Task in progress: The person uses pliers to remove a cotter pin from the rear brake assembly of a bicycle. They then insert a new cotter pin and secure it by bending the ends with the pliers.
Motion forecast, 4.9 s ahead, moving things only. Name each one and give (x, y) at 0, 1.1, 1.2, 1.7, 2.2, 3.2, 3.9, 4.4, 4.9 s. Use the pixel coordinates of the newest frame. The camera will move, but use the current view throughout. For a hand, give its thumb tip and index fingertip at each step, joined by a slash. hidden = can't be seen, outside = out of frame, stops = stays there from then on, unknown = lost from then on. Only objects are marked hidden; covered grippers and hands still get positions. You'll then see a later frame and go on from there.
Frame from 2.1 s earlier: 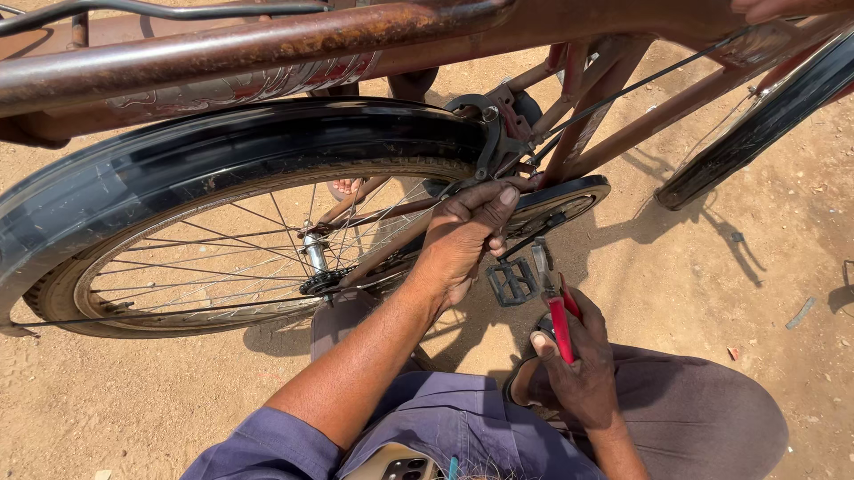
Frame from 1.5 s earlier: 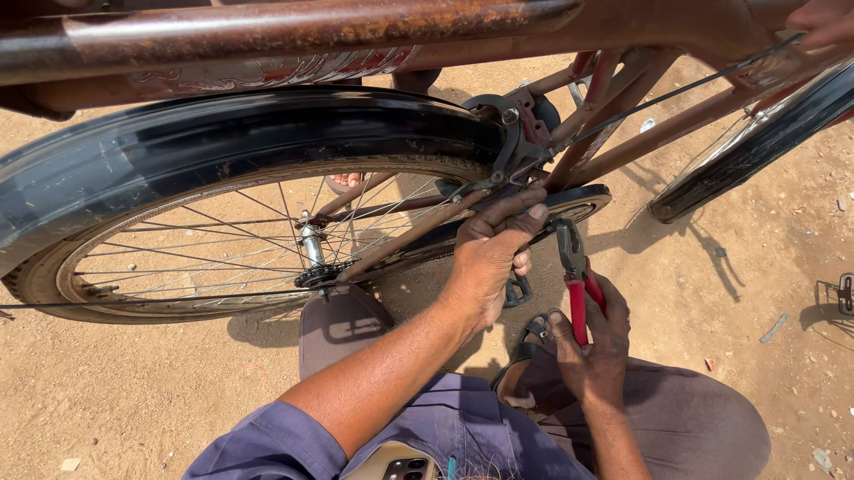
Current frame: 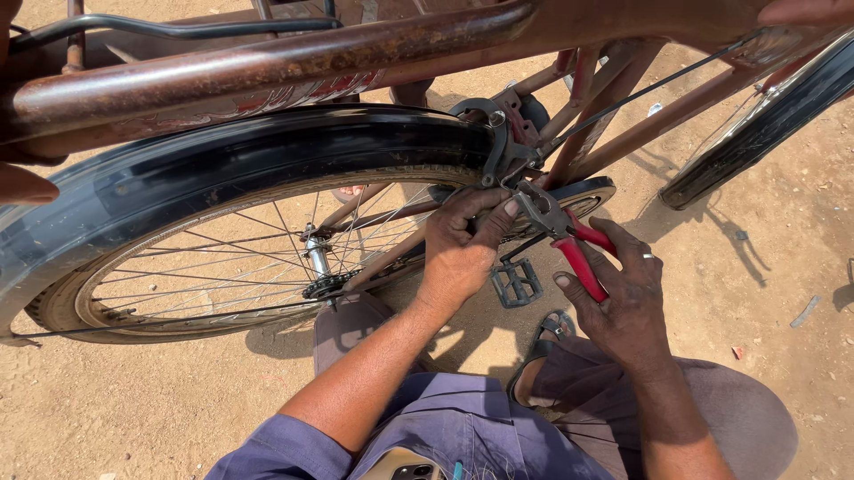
red-handled pliers: (563, 237) (592, 216) (588, 211) (588, 197) (582, 201) (547, 227) (537, 231) (532, 229) (535, 289)
left hand: (514, 207)/(512, 197) (498, 227)/(509, 181) (500, 228)/(509, 180) (494, 202)/(502, 195) (492, 215)/(486, 175) (500, 186)/(502, 199) (492, 191)/(503, 206) (496, 190)/(510, 207) (498, 199)/(496, 180)
right hand: (554, 281)/(572, 241) (605, 267)/(603, 262) (608, 267)/(616, 262) (602, 232)/(627, 205) (586, 250)/(614, 237) (534, 260)/(535, 229) (528, 269)/(515, 252) (521, 267)/(533, 218) (531, 316)/(522, 292)

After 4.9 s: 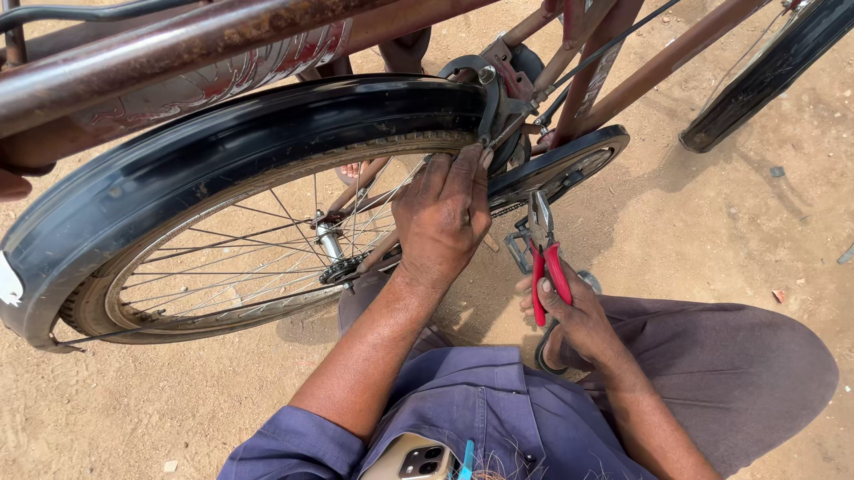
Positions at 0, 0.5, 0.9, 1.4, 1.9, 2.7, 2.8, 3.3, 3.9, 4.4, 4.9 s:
red-handled pliers: (544, 253) (542, 257) (531, 263) (539, 258) (548, 267) (520, 235) (522, 237) (521, 272) (527, 255) (519, 245) (532, 245)
left hand: (482, 165)/(475, 146) (496, 174)/(486, 166) (500, 161)/(495, 144) (507, 170)/(499, 162) (516, 210)/(510, 176) (550, 181)/(543, 220) (554, 186)/(539, 228) (554, 235)/(539, 257) (499, 207)/(500, 184) (482, 184)/(503, 200) (579, 187)/(555, 218)
right hand: (542, 282)/(534, 259) (540, 285)/(531, 265) (532, 289)/(523, 270) (540, 284)/(523, 263) (596, 305)/(512, 273) (500, 292)/(544, 253) (491, 299)/(532, 266) (546, 319)/(481, 320) (551, 296)/(482, 293) (517, 284)/(490, 285) (521, 311)/(498, 297)

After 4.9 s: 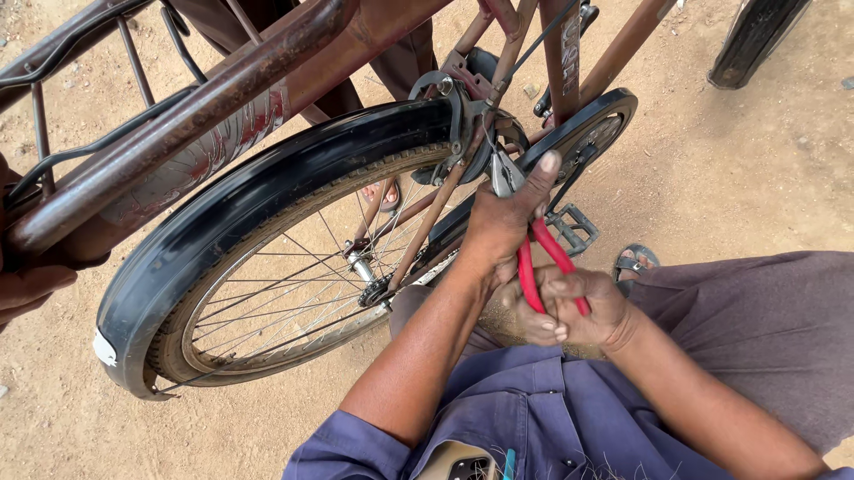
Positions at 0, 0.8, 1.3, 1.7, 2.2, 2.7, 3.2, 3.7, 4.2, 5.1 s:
red-handled pliers: (526, 224) (522, 213) (572, 250) (531, 263) (527, 256) (527, 231) (527, 227) (525, 245) (533, 236) (527, 230)
left hand: (553, 158)/(542, 192) (532, 151)/(535, 196) (498, 193)/(522, 203) (478, 182)/(472, 168) (467, 161)/(489, 173) (491, 158)/(486, 165) (488, 202)/(479, 167) (552, 194)/(540, 238) (558, 181)/(545, 223) (551, 174)/(544, 213)
right hand: (529, 291)/(511, 280) (523, 276)/(564, 238) (573, 284)/(537, 295) (572, 304)/(498, 269) (569, 296)/(496, 266) (535, 280)/(518, 235) (525, 274)/(535, 225) (535, 319)/(506, 293) (532, 312)/(524, 290) (525, 300)/(551, 265)

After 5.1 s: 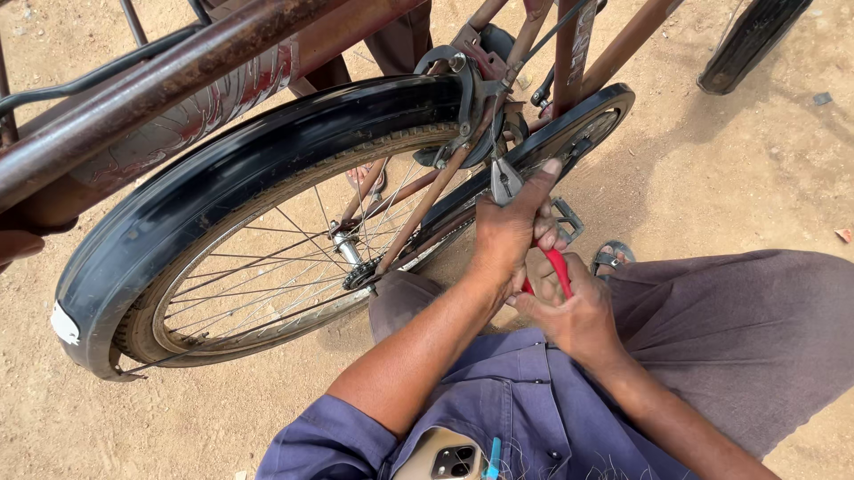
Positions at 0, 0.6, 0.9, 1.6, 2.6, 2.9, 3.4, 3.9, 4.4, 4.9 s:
red-handled pliers: (527, 227) (532, 226) (529, 221) (527, 231) (527, 214) (528, 207) (522, 206) (520, 203) (519, 201) (518, 194)
left hand: (558, 170)/(548, 210) (560, 180)/(536, 215) (551, 165)/(543, 196) (549, 171)/(539, 208) (494, 170)/(503, 153) (485, 165)/(503, 160) (535, 145)/(532, 188) (550, 143)/(527, 185) (546, 150)/(530, 182) (540, 149)/(537, 177)
right hand: (519, 297)/(546, 264) (529, 313)/(530, 318) (520, 287)/(561, 263) (520, 291)/(533, 295) (572, 250)/(498, 233) (574, 233)/(498, 260) (524, 280)/(531, 255) (540, 291)/(521, 274) (520, 284)/(526, 269) (517, 283)/(533, 242)

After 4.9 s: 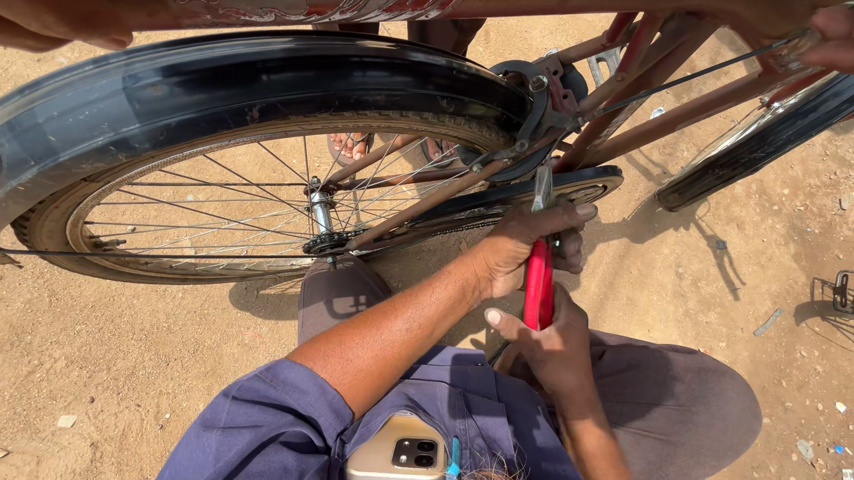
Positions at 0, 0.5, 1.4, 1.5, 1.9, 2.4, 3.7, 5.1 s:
red-handled pliers: (540, 240) (548, 241) (517, 307) (519, 310) (574, 296) (540, 282) (549, 227) (547, 271)
small silver pin fastener: hidden hidden hidden (499, 246) hidden hidden (490, 203) hidden
left hand: (587, 211)/(570, 233) (581, 209)/(566, 235) (509, 217)/(528, 227) (505, 211)/(530, 227) (470, 268)/(502, 224) (526, 189)/(518, 177) (507, 210)/(499, 186) (551, 181)/(556, 181)
right hand: (501, 319)/(523, 288) (504, 312)/(543, 299) (514, 350)/(480, 359) (523, 353)/(479, 347) (571, 337)/(535, 301) (532, 324)/(513, 304) (539, 263)/(555, 215) (531, 307)/(576, 267)

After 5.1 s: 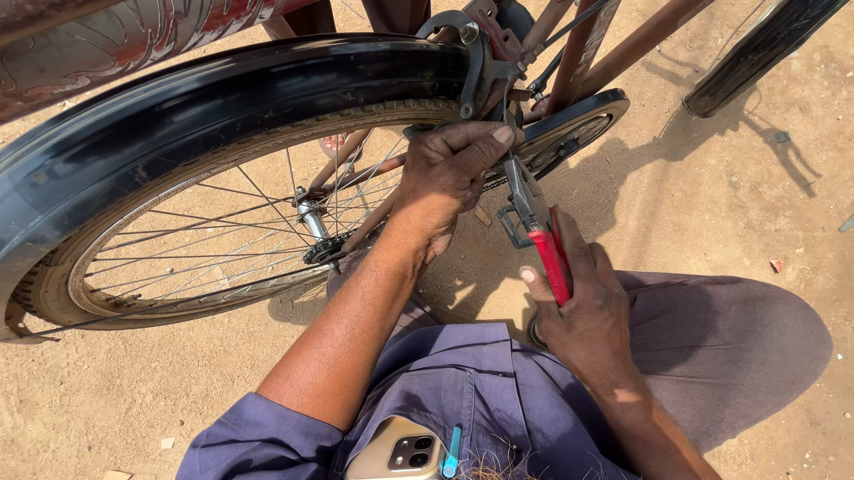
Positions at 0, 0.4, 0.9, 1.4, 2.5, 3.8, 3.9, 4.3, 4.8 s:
red-handled pliers: (538, 229) (532, 260) (534, 244) (533, 218) (519, 225) (610, 406) (631, 418) (592, 379) (592, 379)
small silver pin fastener: hidden hidden hidden hidden hidden hidden hidden (524, 243) (521, 268)
left hand: (506, 136)/(517, 132) (512, 131)/(531, 133) (506, 137)/(527, 141) (569, 170)/(569, 218) (561, 165)/(546, 204) (476, 217)/(473, 194) (485, 215)/(485, 206) (513, 248)/(517, 235) (514, 276)/(513, 242)
right hand: (527, 272)/(570, 216) (568, 299)/(506, 254) (588, 287)/(508, 238) (515, 270)/(579, 203) (515, 305)/(546, 264) (653, 439)/(648, 430) (685, 466)/(689, 455) (586, 311)/(575, 280) (539, 271)/(535, 250)

